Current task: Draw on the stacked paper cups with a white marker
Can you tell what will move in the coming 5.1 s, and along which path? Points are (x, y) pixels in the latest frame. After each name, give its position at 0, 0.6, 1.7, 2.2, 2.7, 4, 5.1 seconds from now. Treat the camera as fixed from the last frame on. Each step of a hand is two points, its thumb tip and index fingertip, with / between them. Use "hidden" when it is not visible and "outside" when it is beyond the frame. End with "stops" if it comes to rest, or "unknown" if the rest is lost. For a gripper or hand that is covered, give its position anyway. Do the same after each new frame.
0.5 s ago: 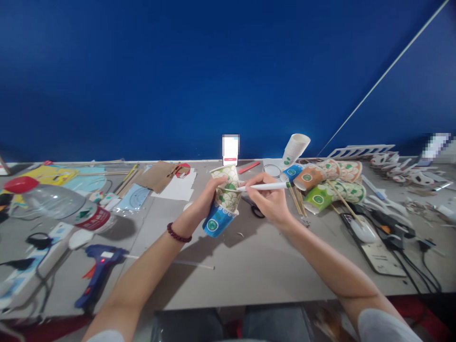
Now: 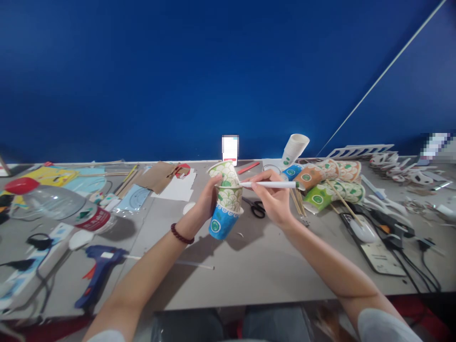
right hand: (252, 182)/(254, 184) (252, 182)/(254, 184) (246, 186)/(246, 186) (247, 190)/(249, 191) (246, 188)/(246, 188) stops

